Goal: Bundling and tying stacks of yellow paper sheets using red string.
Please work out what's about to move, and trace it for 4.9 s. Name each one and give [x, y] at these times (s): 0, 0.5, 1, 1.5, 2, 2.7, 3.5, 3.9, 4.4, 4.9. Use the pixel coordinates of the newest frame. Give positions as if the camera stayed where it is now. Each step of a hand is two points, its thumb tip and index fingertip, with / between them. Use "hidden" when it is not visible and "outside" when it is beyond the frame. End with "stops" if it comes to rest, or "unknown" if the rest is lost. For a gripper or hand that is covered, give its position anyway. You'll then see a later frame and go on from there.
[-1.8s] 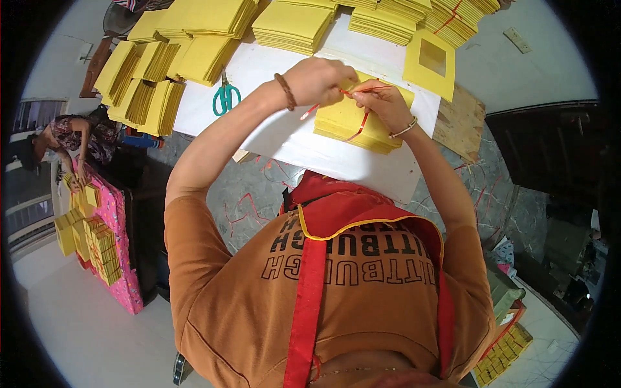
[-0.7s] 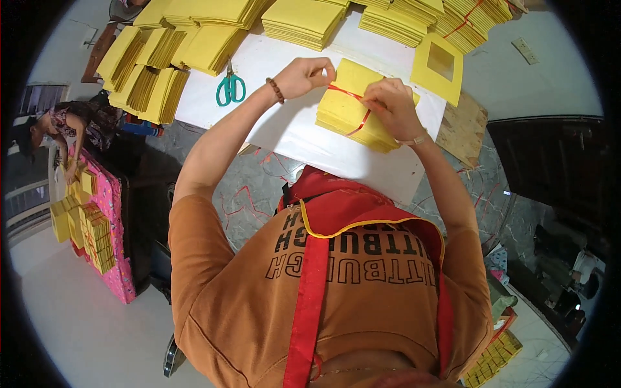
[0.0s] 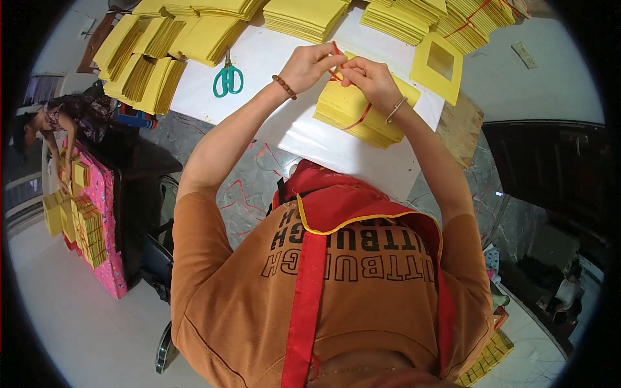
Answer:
red string: [340, 77] [363, 113] [341, 78] [341, 82] [346, 81] [344, 89] [367, 101] [367, 84] [364, 90] [364, 89]
left hand: [341, 67]/[341, 63] [358, 71]/[362, 36] [338, 69]/[337, 69] [334, 76]/[334, 75] [339, 75]/[338, 78] [338, 75]/[335, 74] [319, 76]/[330, 71] [315, 71]/[340, 77] [311, 68]/[340, 74] [316, 72]/[341, 78]
right hand: [347, 72]/[346, 74] [348, 79]/[341, 77] [344, 77]/[342, 76] [345, 81]/[348, 81] [348, 71]/[350, 68] [350, 79]/[356, 78] [397, 117]/[418, 99] [400, 105]/[415, 92] [408, 104]/[410, 89] [399, 106]/[404, 90]

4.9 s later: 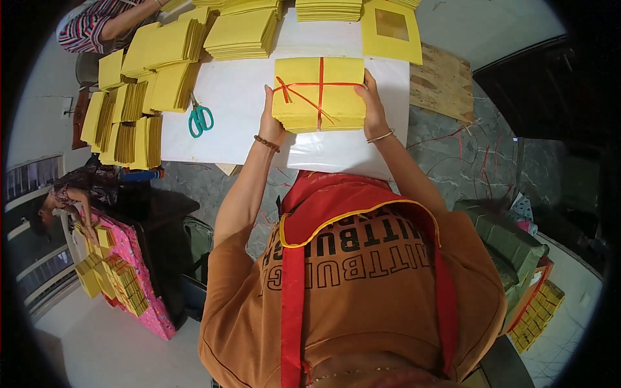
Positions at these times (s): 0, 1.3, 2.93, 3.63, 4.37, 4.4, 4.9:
yellow paper bundle tied with red string: [319, 93] [325, 82] [318, 84] [315, 83] [318, 79] [320, 76] [323, 90]
red string: [316, 84] [321, 66] [309, 79] [305, 82] [316, 64] [320, 55] [320, 82]
left hand: [265, 87]/[293, 82] [265, 88]/[291, 79] [286, 110]/[283, 101] [315, 127]/[314, 120] [248, 86]/[274, 69] [250, 87]/[275, 71] [268, 101]/[289, 89]
right hand: [356, 88]/[358, 69] [382, 75]/[366, 66] [345, 77]/[355, 48] [343, 77]/[355, 51] [371, 61]/[349, 54] [375, 64]/[356, 54] [374, 85]/[356, 80]

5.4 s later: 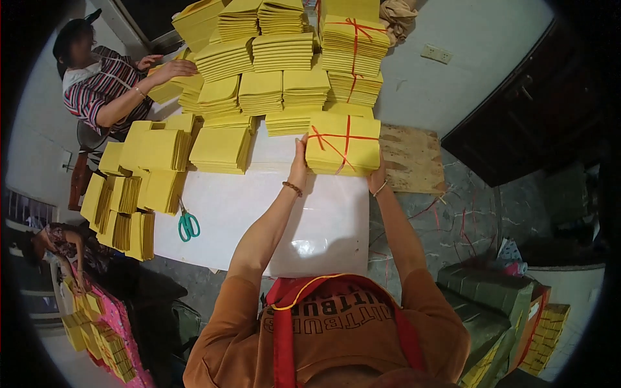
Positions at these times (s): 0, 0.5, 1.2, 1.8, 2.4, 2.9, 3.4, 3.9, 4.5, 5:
stack of yellow paper sheets: [221, 148] [221, 148] [221, 148] [229, 144] [268, 217] [280, 228] [264, 227] [278, 236] [267, 215] [271, 215]
left hand: [293, 141]/[309, 135] [264, 187]/[271, 183] [223, 191]/[224, 188] [213, 142]/[206, 157] [249, 221]/[237, 209] [269, 250]/[259, 216] [254, 252]/[236, 221] [277, 255]/[259, 226] [268, 221]/[270, 218] [168, 165]/[176, 174]
right hand: [377, 146]/[364, 141] [392, 185]/[392, 181] [380, 253]/[382, 246] [395, 277]/[397, 272] [292, 224]/[311, 196] [295, 253]/[312, 206] [291, 244]/[292, 224] [291, 256]/[288, 213] [282, 226]/[304, 202] [287, 225]/[300, 206]

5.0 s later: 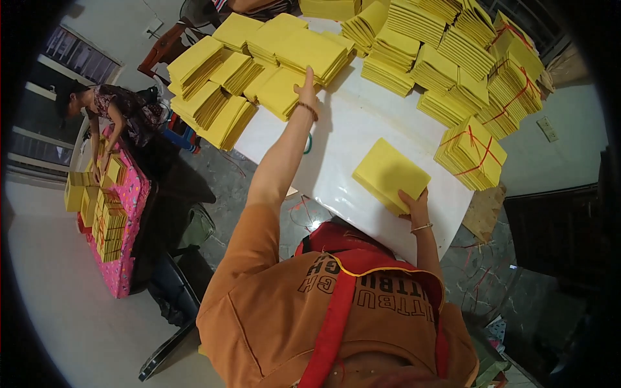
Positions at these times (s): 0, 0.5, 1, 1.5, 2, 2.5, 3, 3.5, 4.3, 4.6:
stack of yellow paper sheets: [391, 176] [389, 180] [391, 201] stops
stack of yellow paper sheets: [312, 55] [310, 50] [349, 78] [367, 118] [370, 125] [370, 125] [372, 118] [372, 125] [408, 160] [413, 180]
left hand: [311, 71]/[302, 85] [307, 54]/[306, 67] [333, 102]/[340, 95] [358, 145]/[350, 110] [361, 153]/[349, 113] [357, 152]/[344, 95] [361, 129]/[367, 76] [355, 146]/[344, 107] [388, 126]/[389, 130] [395, 150]/[396, 157]
right hand: [400, 192]/[413, 182] [400, 195]/[412, 183] [416, 207]/[438, 187] [374, 140]/[389, 97] [373, 155]/[383, 111] [373, 150]/[384, 114] [378, 149]/[402, 108] [386, 148]/[406, 106] [432, 147]/[419, 148] [441, 175]/[424, 174]

